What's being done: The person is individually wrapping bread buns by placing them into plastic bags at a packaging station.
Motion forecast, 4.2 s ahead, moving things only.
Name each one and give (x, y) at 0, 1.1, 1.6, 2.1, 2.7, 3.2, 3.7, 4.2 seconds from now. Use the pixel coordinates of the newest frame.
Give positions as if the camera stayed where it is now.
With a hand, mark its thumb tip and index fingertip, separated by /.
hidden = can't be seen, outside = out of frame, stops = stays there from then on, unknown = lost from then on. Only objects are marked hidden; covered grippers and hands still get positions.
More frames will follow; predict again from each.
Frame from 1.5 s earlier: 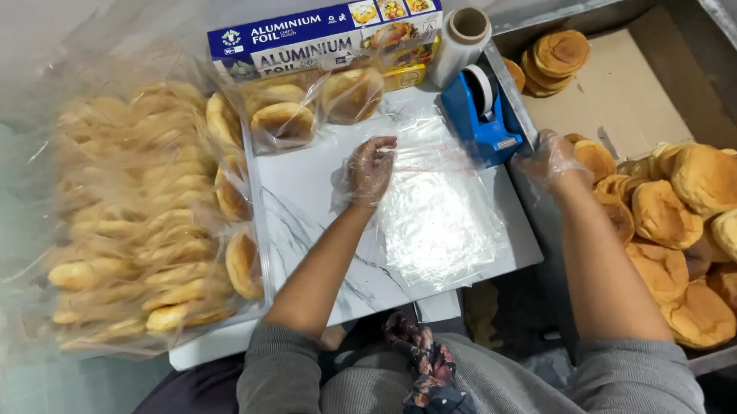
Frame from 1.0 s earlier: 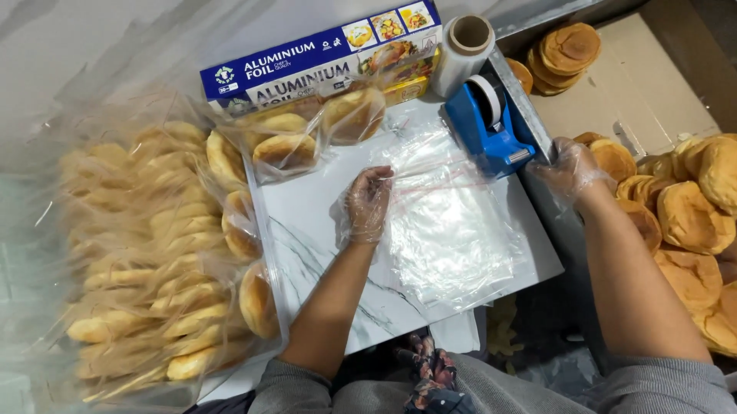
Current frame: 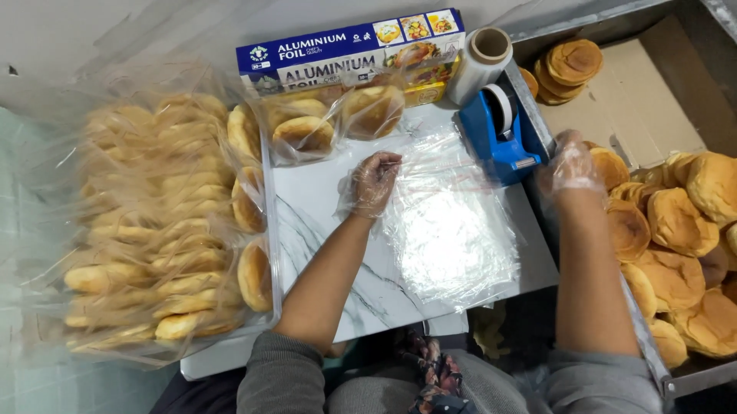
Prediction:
left hand: (397, 165)/(398, 159) (396, 163)/(396, 157) (398, 162)/(397, 157) (406, 163)/(410, 156) (401, 164)/(407, 156) (408, 166)/(413, 160) (410, 172)/(413, 163) (424, 156)/(416, 121)
right hand: (548, 173)/(557, 147) (534, 294)/(533, 281) (543, 290)/(546, 290) (548, 294)/(546, 284) (550, 287)/(547, 276) (550, 282)/(545, 271) (549, 299)/(544, 300) (446, 177)/(443, 159)

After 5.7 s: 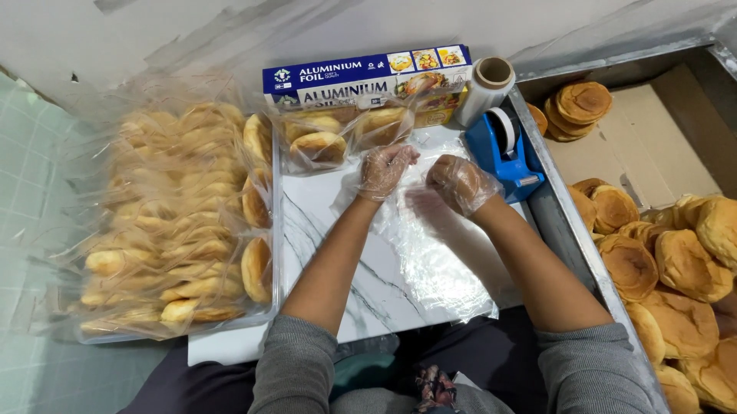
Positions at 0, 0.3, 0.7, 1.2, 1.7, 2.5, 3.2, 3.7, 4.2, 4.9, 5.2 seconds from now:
round golden bread bun: (720, 230) (720, 230) (720, 230) (720, 230) (720, 230) (720, 230) (720, 230) (720, 230) (720, 230) (733, 231) outside
clear plastic bag: (443, 224) (424, 180) (422, 174) (450, 157) (443, 151) (421, 176) (422, 164) (429, 172) (418, 165) (413, 165) (408, 161)
left hand: (413, 145)/(417, 153) (396, 154)/(383, 145) (421, 156)/(410, 141) (449, 183)/(461, 180) (405, 142)/(404, 128) (396, 153)/(401, 120) (366, 154)/(389, 123) (376, 155)/(397, 130) (381, 143)/(399, 127) (375, 149)/(399, 129) (371, 148)/(394, 124)
right hand: (427, 182)/(427, 176) (408, 179)/(418, 167) (415, 166)/(406, 146) (414, 182)/(426, 122) (459, 158)/(428, 116) (466, 202)/(427, 126) (380, 208)/(376, 141) (400, 178)/(417, 142) (725, 144)/outside (721, 240)/outside (721, 223)/outside

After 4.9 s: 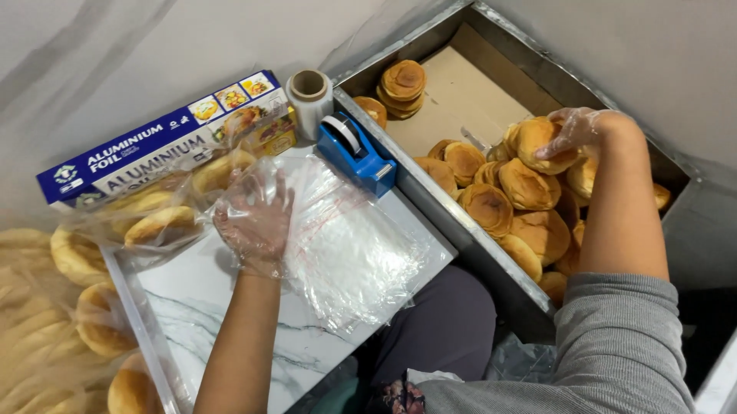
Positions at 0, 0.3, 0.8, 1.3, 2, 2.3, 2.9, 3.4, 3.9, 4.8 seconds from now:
round golden bread bun: (544, 145) (546, 138) (405, 117) (293, 155) (238, 177) (232, 150) (234, 148) (229, 152) (230, 153) (232, 166)
clear plastic bag: (258, 209) (254, 207) (230, 206) (187, 185) (214, 178) (212, 148) (223, 152) (217, 155) (222, 156) (232, 168)
left hand: (219, 206)/(238, 173) (214, 206)/(230, 172) (174, 215)/(185, 178) (194, 209)/(140, 172) (222, 198)/(155, 162) (199, 190)/(199, 182) (271, 194)/(246, 180) (231, 196)/(149, 167) (258, 185)/(229, 185) (171, 215)/(202, 173)
right hand: (536, 158)/(554, 117) (531, 145)/(559, 104) (412, 146)/(398, 89) (287, 163)/(283, 129) (259, 178)/(253, 163) (246, 170)/(245, 159) (245, 160)/(246, 157) (248, 157)/(250, 145) (257, 154)/(261, 136) (283, 140)/(270, 136)

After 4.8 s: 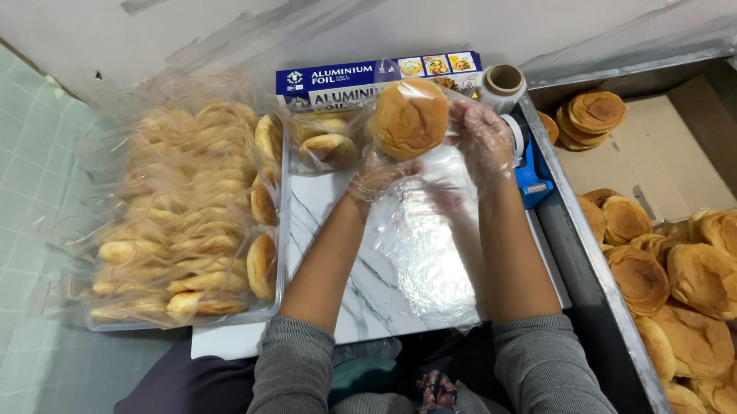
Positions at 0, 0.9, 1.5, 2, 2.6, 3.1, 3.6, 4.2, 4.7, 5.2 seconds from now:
round golden bread bun: (410, 117) (400, 118) (419, 131) (399, 137) (387, 148) (383, 175) (384, 162) (463, 116) (452, 128) (449, 128)
clear plastic bag: (415, 117) (405, 116) (415, 122) (396, 130) (384, 139) (382, 162) (385, 153) (458, 110) (451, 120) (449, 120)
left hand: (355, 133)/(389, 111) (387, 134)/(376, 101) (386, 120)/(384, 112) (354, 120)/(361, 123) (344, 113)/(346, 122) (355, 138)/(354, 133) (350, 138)/(357, 145) (437, 201)/(424, 165) (438, 209)/(429, 177) (434, 209)/(425, 174)
right hand: (469, 111)/(457, 104) (515, 99)/(520, 79) (419, 151)/(431, 108) (409, 166)/(414, 128) (412, 176)/(408, 147) (403, 144)/(401, 143) (400, 180)/(400, 123) (475, 116)/(488, 92) (461, 129)/(463, 104) (467, 115)/(494, 93)

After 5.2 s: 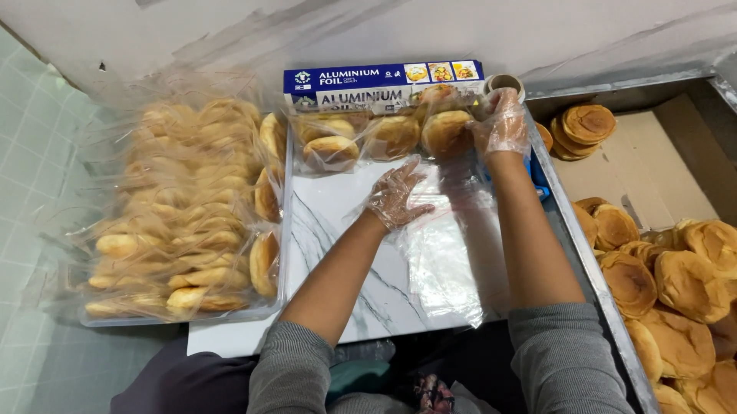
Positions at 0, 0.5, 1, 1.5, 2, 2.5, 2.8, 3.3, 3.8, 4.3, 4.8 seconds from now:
clear plastic bag: (447, 253) (447, 253) (447, 253) (447, 253) (458, 245) (458, 247) (458, 248) (460, 248) (456, 242) (460, 239) (457, 230)
left hand: (432, 213)/(423, 179) (431, 208)/(428, 185) (438, 221)/(439, 194) (443, 214)/(439, 196) (450, 205)/(453, 188) (458, 193)/(455, 187) (459, 188)/(453, 192) (459, 191)/(452, 193) (460, 170)/(470, 177) (453, 164)/(466, 166) (476, 169)/(479, 166)
right hand: (466, 122)/(492, 103) (483, 117)/(495, 116) (464, 216)/(462, 208) (464, 206)/(468, 209) (483, 186)/(483, 186) (473, 189)/(475, 190) (480, 182)/(478, 193) (472, 203)/(475, 198) (466, 192)/(493, 192) (469, 192)/(468, 182) (453, 210)/(457, 203)

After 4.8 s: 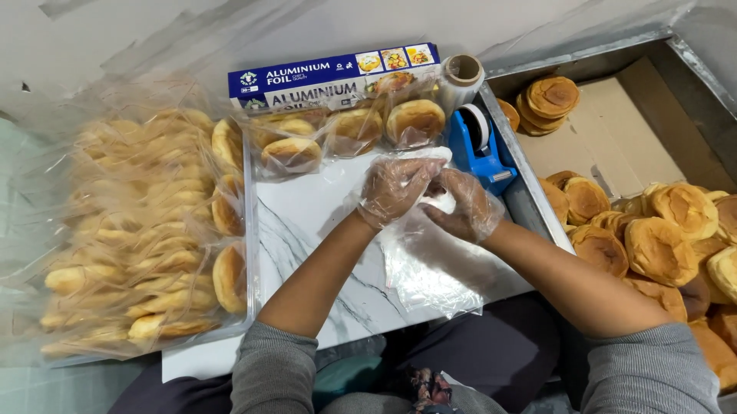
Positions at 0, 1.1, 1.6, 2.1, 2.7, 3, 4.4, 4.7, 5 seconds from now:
clear plastic bag: (432, 221) (448, 192) (449, 174) (427, 192) (429, 186) (447, 180) (454, 168) stops
left hand: (438, 161)/(442, 157) (419, 162)/(427, 151) (432, 200)/(434, 164) (406, 147)/(399, 108) (405, 166)/(398, 125) (421, 169)/(413, 125) (423, 149)/(423, 125) (424, 151)/(423, 129) (423, 149)/(423, 132)
right hand: (424, 203)/(427, 195) (475, 166)/(437, 134) (479, 161)/(436, 135) (408, 226)/(396, 178) (414, 230)/(410, 169) (420, 213)/(424, 158) (480, 180)/(422, 146) (475, 182)/(423, 142) (476, 180)/(423, 140)

